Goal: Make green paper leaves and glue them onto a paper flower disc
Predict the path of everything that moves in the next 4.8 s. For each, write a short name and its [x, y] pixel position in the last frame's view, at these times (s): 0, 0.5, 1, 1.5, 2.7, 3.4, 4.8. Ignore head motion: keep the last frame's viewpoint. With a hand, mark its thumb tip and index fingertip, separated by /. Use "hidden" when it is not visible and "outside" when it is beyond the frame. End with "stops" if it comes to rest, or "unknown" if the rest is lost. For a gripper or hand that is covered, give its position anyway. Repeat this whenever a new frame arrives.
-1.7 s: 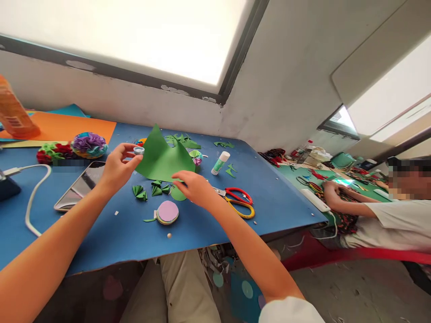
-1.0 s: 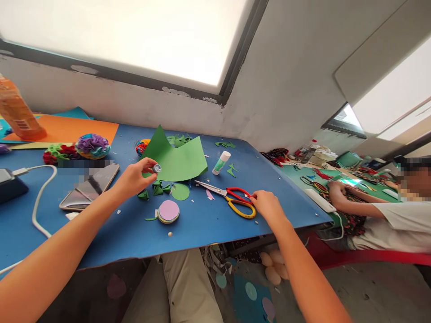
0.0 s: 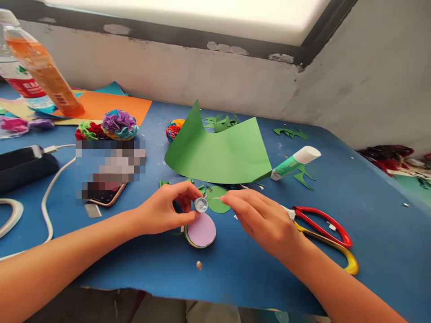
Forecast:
small grey cap: [201, 205] [199, 204] [199, 206] [199, 207] [195, 199] [184, 171] hidden
thin white stick: [215, 198] [212, 204] [212, 205] [211, 206] [208, 222] [206, 224] hidden
green and white glue stick: [294, 162] [294, 162] [294, 162] [294, 162] [294, 162] [294, 162] [300, 155]
left hand: [195, 213]/[201, 202] [191, 210]/[203, 199] [191, 212]/[204, 203] [191, 213]/[203, 203] [188, 203]/[197, 193] [184, 178]/[185, 168] [146, 99]/[155, 102]
right hand: [236, 204]/[221, 202] [232, 206]/[218, 208] [229, 212]/[218, 209] [231, 217]/[216, 211] [229, 221]/[220, 225] [221, 220]/[215, 223] [288, 166]/[289, 167]

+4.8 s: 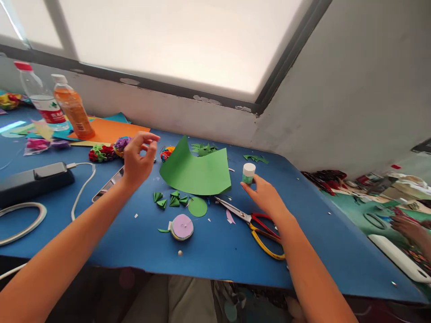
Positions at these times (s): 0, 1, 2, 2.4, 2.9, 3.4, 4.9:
green and white glue stick: [249, 175] [233, 193] [189, 210] [194, 207] [185, 211] [184, 211] [196, 203]
left hand: [153, 140]/[158, 140] [196, 220]/[189, 219] [180, 181]/[181, 182] stops
right hand: [242, 182]/[245, 183] [237, 183]/[230, 176] [182, 203]/[190, 213] [189, 201]/[197, 211] [176, 206]/[186, 214] [175, 205]/[184, 214] [188, 196]/[196, 204]

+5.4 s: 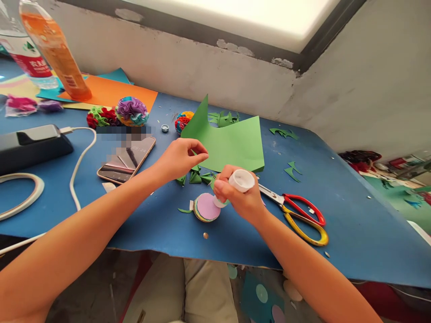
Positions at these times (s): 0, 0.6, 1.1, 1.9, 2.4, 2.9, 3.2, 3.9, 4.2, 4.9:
green and white glue stick: [232, 188] [233, 202] [232, 199] [233, 190] [247, 186] [247, 186] [239, 191] [301, 173] [313, 178] [310, 176]
green paper circle: [215, 182] [215, 182] hidden hidden hidden hidden hidden [228, 188] [231, 190] [226, 191]
left hand: [208, 156]/[207, 157] [209, 156]/[207, 158] [209, 159]/[207, 160] [210, 156]/[207, 159] [209, 158]/[207, 160] [209, 161]/[205, 158] [209, 171]/[205, 168] [227, 195]/[215, 176] [227, 197]/[226, 178] [221, 181]/[209, 186]
right hand: [213, 180]/[224, 188] [208, 203]/[225, 206] [208, 202]/[223, 205] [215, 186]/[226, 190] [227, 183]/[238, 188] [229, 184]/[239, 188] [213, 199]/[225, 200] [328, 141]/[311, 159] [373, 142]/[330, 159] [376, 130]/[330, 157]

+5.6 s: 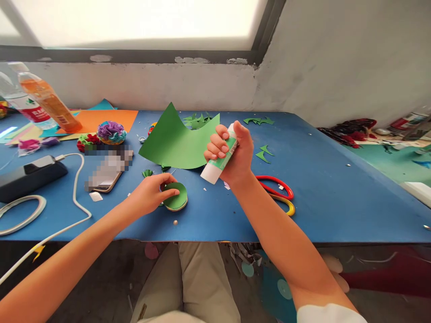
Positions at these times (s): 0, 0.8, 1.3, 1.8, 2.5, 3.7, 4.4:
green and white glue stick: [222, 153] [214, 158] [210, 158] [217, 149] [220, 145] [173, 174] [187, 175]
green paper circle: [175, 196] [181, 198] [175, 192] hidden hidden [170, 187] [170, 187]
pink-topped layered paper disc: [175, 201] [181, 203] [178, 197] hidden hidden [173, 192] [173, 192]
left hand: [180, 190]/[177, 188] [192, 236]/[186, 189] [195, 244]/[187, 196] [223, 199]/[221, 172] [223, 187]/[215, 165] [171, 145]/[177, 154] [174, 151]/[178, 160]
right hand: [246, 106]/[229, 139] [224, 118]/[220, 143] [217, 124]/[216, 143] [227, 113]/[226, 135] [228, 112]/[228, 132] [157, 170]/[170, 175] [173, 166]/[183, 173]

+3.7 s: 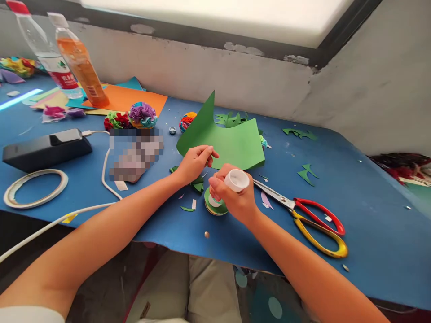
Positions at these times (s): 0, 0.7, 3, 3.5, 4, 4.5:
green and white glue stick: [228, 188] [243, 192] hidden [251, 179] [254, 200] [240, 235]
left hand: [214, 146]/[218, 158] [216, 154]/[217, 165] [221, 163]/[220, 173] stops
right hand: [209, 178]/[220, 186] [226, 177]/[235, 187] unknown

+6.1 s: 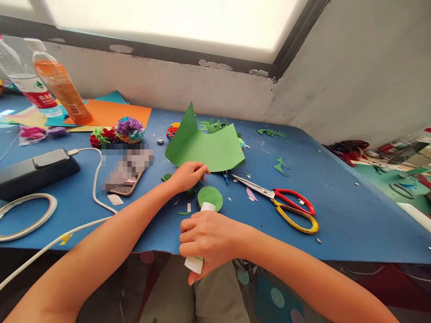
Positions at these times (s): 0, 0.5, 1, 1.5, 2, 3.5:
green paper sheet: [205, 147] [205, 147] [205, 147] [205, 147] [205, 147] [191, 121]
green and white glue stick: [201, 238] [202, 240] [264, 182] [223, 194] [231, 182] [229, 179]
left hand: [208, 167]/[209, 176] [208, 167]/[208, 176] [210, 169]/[210, 177] [214, 180]/[211, 189] [197, 156]/[196, 147] [155, 119]/[159, 122]
right hand: [188, 284]/[194, 253] [188, 295]/[193, 258] [260, 180]/[253, 170] [238, 199]/[223, 180] [237, 188]/[231, 167] [235, 124]/[238, 116]

